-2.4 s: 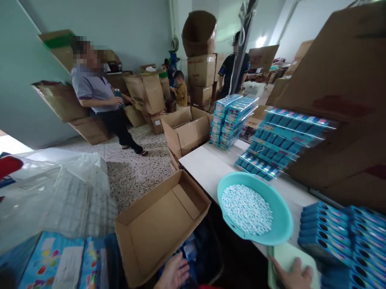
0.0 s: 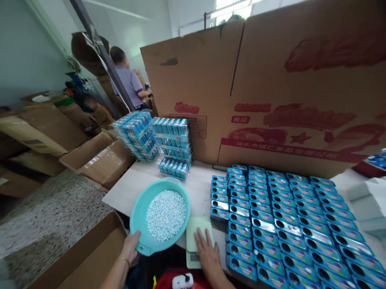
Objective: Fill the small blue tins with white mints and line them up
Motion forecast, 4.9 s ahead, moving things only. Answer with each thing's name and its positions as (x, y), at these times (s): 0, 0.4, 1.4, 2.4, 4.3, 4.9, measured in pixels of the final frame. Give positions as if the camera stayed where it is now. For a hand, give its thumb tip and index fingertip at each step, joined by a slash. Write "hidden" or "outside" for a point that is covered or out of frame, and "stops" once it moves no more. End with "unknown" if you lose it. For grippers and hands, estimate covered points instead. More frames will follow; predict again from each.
teal plastic basin: (149, 206) (144, 204) (141, 188) stops
pale green digital scale: (200, 241) (189, 223) (188, 213) stops
right hand: (206, 251)/(194, 233) (191, 233)/(185, 219) (198, 228)/(198, 219) (192, 236)/(191, 234) (207, 247)/(206, 247) (203, 249)/(201, 245)

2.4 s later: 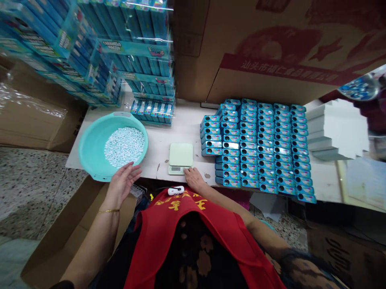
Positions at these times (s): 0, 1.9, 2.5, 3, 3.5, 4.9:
right hand: (188, 176)/(185, 174) (203, 180)/(201, 180) (199, 182)/(196, 179) (191, 178)/(186, 171) stops

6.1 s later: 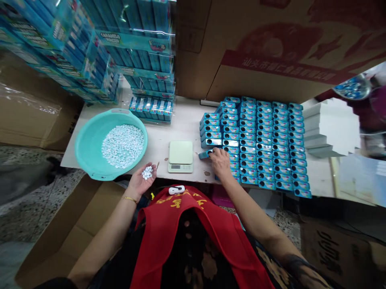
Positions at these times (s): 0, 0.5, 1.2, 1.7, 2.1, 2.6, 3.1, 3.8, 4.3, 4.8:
handful of white mints: (147, 173) (141, 179) (139, 177) (114, 162) (121, 163) hidden hidden (150, 177) (164, 194) (161, 183)
small blue tin: (208, 154) (198, 152) (182, 154) (183, 154) (184, 154) (164, 158) (168, 162) (182, 155) stops
left hand: (147, 166)/(150, 164) (141, 173)/(144, 170) (139, 170)/(142, 167) (112, 157)/(112, 153) (119, 149)/(122, 147) (158, 153)/(166, 152) unknown
right hand: (211, 157)/(209, 157) (203, 157)/(201, 154) (188, 155)/(187, 149) (200, 165)/(199, 159) (188, 160)/(187, 150) (167, 172)/(152, 172) (172, 168)/(160, 164) (191, 166)/(190, 155) (168, 194)/(167, 192) (173, 184)/(171, 184)

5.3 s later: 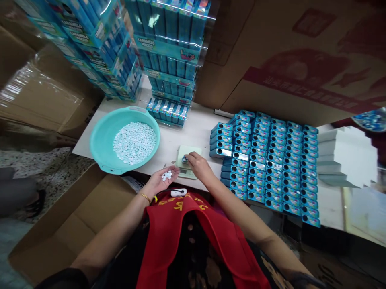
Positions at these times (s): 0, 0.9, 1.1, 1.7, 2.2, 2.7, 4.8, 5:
handful of white mints: (166, 175) (168, 193) (168, 194) (169, 184) (162, 187) (160, 187) hidden (146, 190)
small blue tin: (189, 160) (189, 160) (189, 160) (189, 160) (189, 160) (189, 160) (200, 109) (198, 109)
left hand: (169, 169)/(174, 166) (171, 183)/(175, 184) (172, 184)/(175, 184) (172, 177)/(179, 175) (165, 180)/(170, 177) (163, 180)/(167, 176) unknown
right hand: (190, 161)/(184, 157) (174, 193)/(170, 191) (174, 193)/(171, 192) (189, 167)/(186, 166) (201, 163)/(196, 161) (212, 165)/(208, 162) (202, 111)/(202, 103) (201, 108)/(201, 98)

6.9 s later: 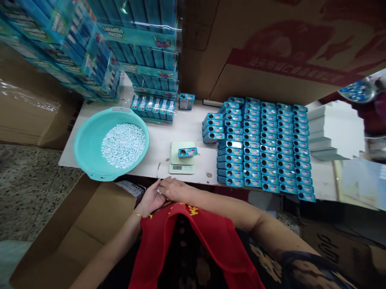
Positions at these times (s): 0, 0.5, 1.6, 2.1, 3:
handful of white mints: (165, 171) (173, 165) (169, 189) (166, 187) hidden
left hand: (163, 179)/(171, 176) (174, 158)/(175, 156) (171, 181)/(174, 180) (168, 180)/(172, 178) (155, 172)/(160, 171)
right hand: (163, 191)/(160, 189) (180, 160)/(174, 159) (178, 183)/(174, 182) (185, 154)/(181, 152) (184, 167)/(178, 164)

